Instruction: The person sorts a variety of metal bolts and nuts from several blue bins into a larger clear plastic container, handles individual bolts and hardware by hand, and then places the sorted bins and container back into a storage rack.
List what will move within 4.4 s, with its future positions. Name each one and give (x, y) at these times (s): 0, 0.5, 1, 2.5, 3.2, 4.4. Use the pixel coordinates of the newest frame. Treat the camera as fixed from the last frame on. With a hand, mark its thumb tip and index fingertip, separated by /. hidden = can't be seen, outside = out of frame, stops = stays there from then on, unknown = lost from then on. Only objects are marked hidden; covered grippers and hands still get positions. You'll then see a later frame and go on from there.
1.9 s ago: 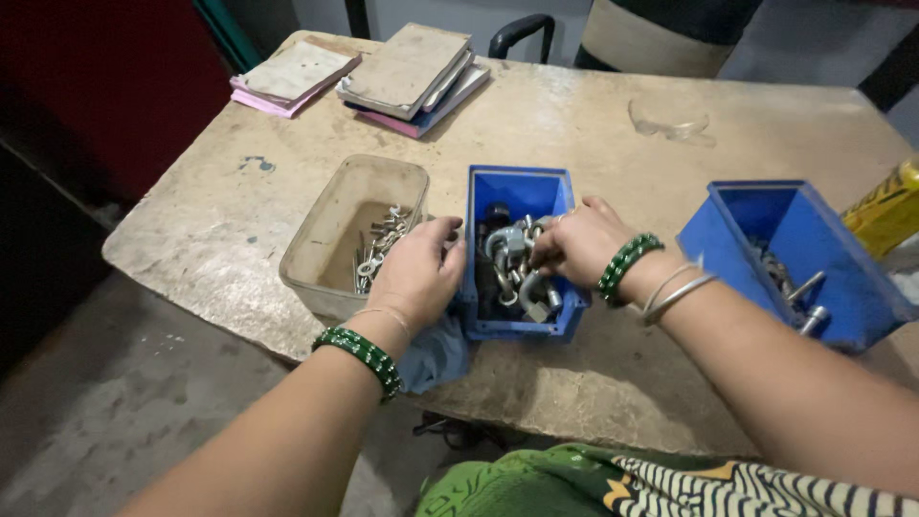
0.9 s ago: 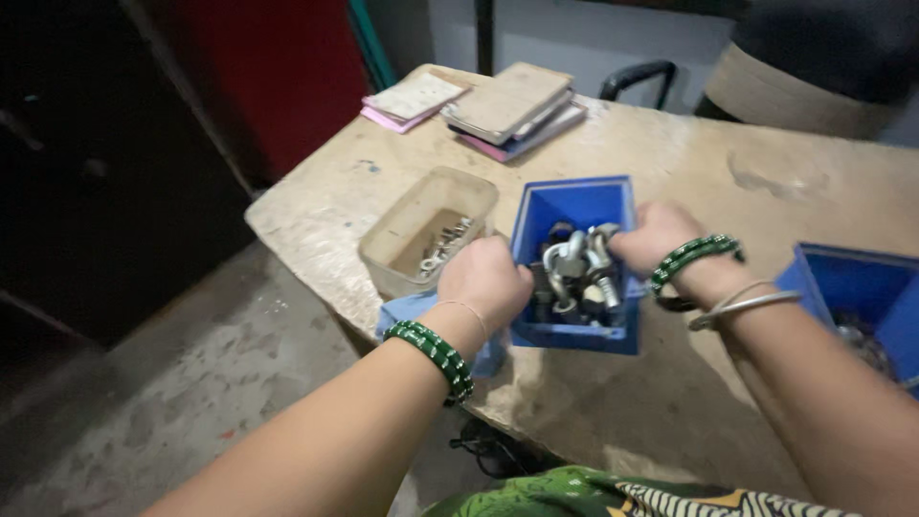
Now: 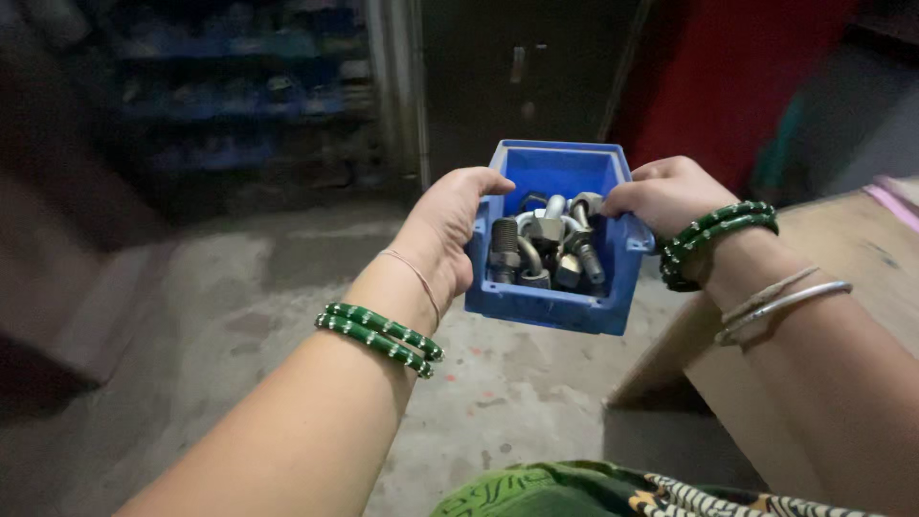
blue bin of large metal fittings: (553, 240) (196, 146) outside outside outside outside
left hand: (512, 177)/(530, 191) (135, 137)/(144, 136) outside outside outside outside
right hand: (610, 205)/(614, 203) (223, 100)/(246, 92) outside outside outside outside

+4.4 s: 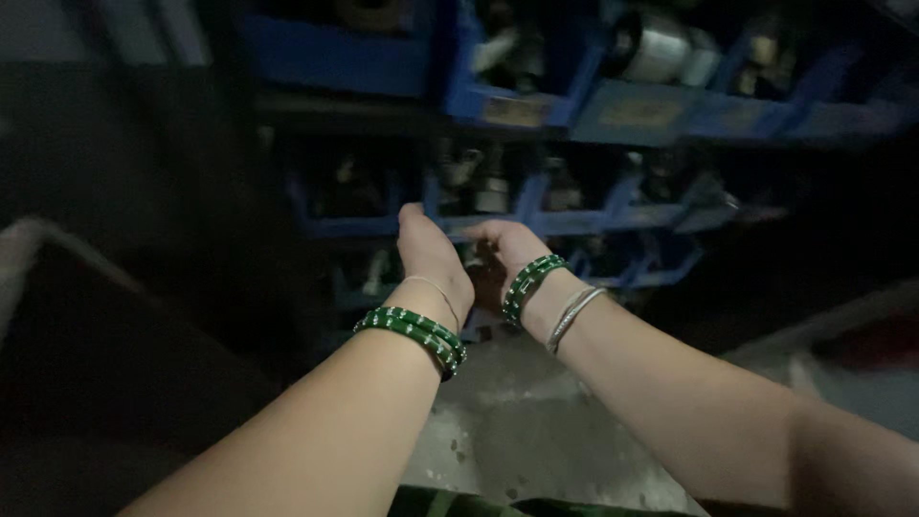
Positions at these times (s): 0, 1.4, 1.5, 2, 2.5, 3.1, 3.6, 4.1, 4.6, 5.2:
left hand: (413, 205)/(427, 229) outside outside unknown
right hand: (470, 228)/(481, 244) outside outside unknown

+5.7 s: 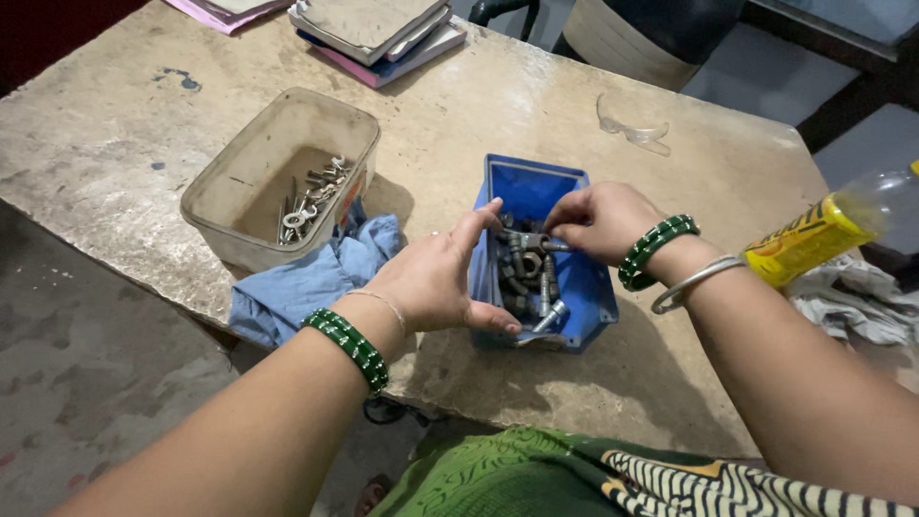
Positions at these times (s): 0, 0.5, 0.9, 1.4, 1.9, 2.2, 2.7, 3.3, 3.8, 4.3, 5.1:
blue bin of bolts and hose fittings: (540, 256) (519, 252) (519, 236) (421, 184) outside hidden hidden hidden hidden hidden hidden
left hand: (507, 336)/(494, 205) (501, 260)/(471, 190) (469, 250)/(454, 256) (384, 259)/(391, 223) outside unknown
right hand: (560, 234)/(548, 229) (545, 269)/(546, 256) (575, 243)/(564, 219) (504, 180)/(471, 157) outside unknown

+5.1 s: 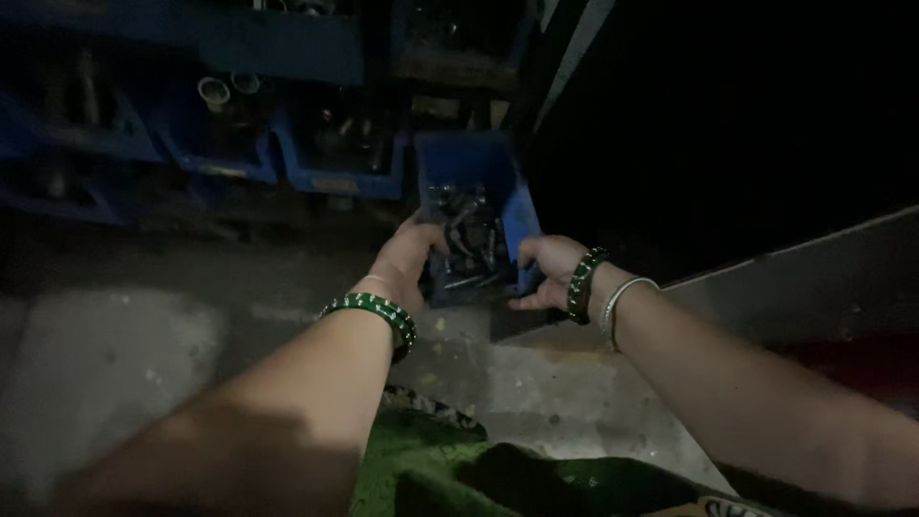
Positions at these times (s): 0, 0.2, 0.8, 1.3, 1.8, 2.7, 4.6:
blue bin of bolts and hose fittings: (472, 220) (467, 220) (467, 200) (467, 195) (461, 182) (466, 157) hidden
left hand: (445, 243)/(442, 205) (441, 244)/(433, 203) (446, 254)/(424, 199) (430, 191)/(403, 208) (434, 206)/(414, 199) (369, 174)/(427, 179) (271, 193)/(336, 185)
right hand: (517, 259)/(524, 250) (509, 258)/(505, 249) (510, 258)/(521, 244) (504, 250)/(524, 215) (498, 227)/(500, 208) (539, 165)/(509, 155) (462, 165)/(455, 161)

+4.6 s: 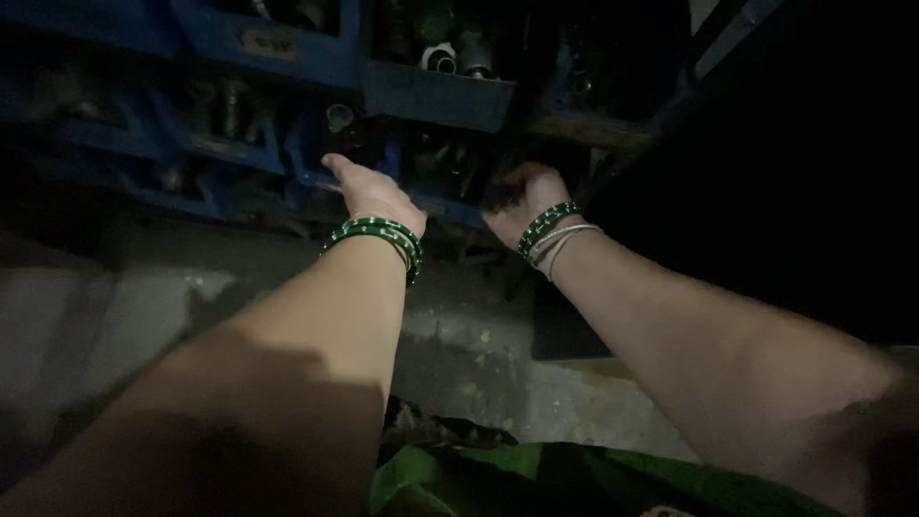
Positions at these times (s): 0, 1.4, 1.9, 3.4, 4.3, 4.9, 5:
left hand: (325, 182)/(383, 179) (566, 148)/(567, 185) outside unknown
right hand: (508, 168)/(501, 164) (668, 223)/(671, 228) outside unknown

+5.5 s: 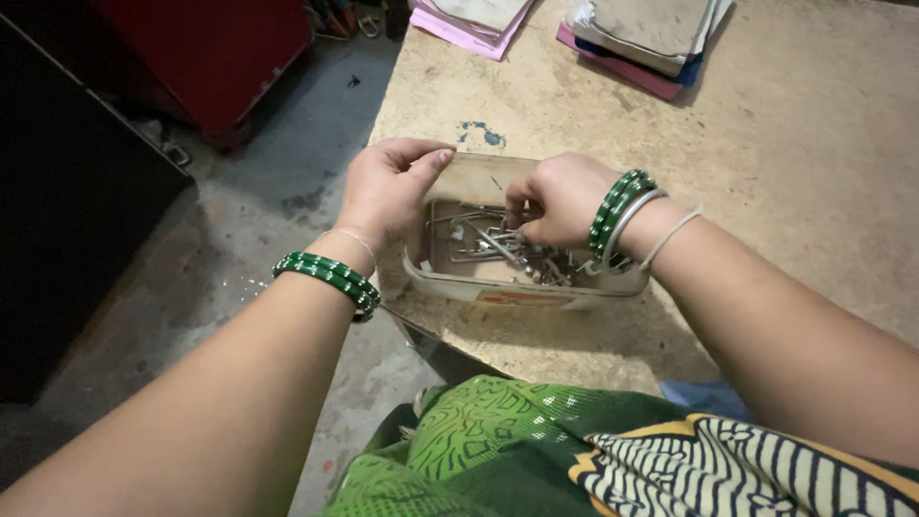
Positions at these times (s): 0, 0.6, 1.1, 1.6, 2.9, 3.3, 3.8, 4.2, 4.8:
clear plastic container of small hardware: (520, 230) (531, 175) (520, 115) (507, 169) hidden hidden hidden hidden hidden
left hand: (445, 158)/(447, 156) (457, 201)/(422, 204) (441, 200)/(429, 169) (438, 216)/(429, 200) outside unknown
right hand: (524, 234)/(517, 219) (596, 137)/(621, 130) (565, 171)/(576, 151) (553, 175)/(566, 163) unknown

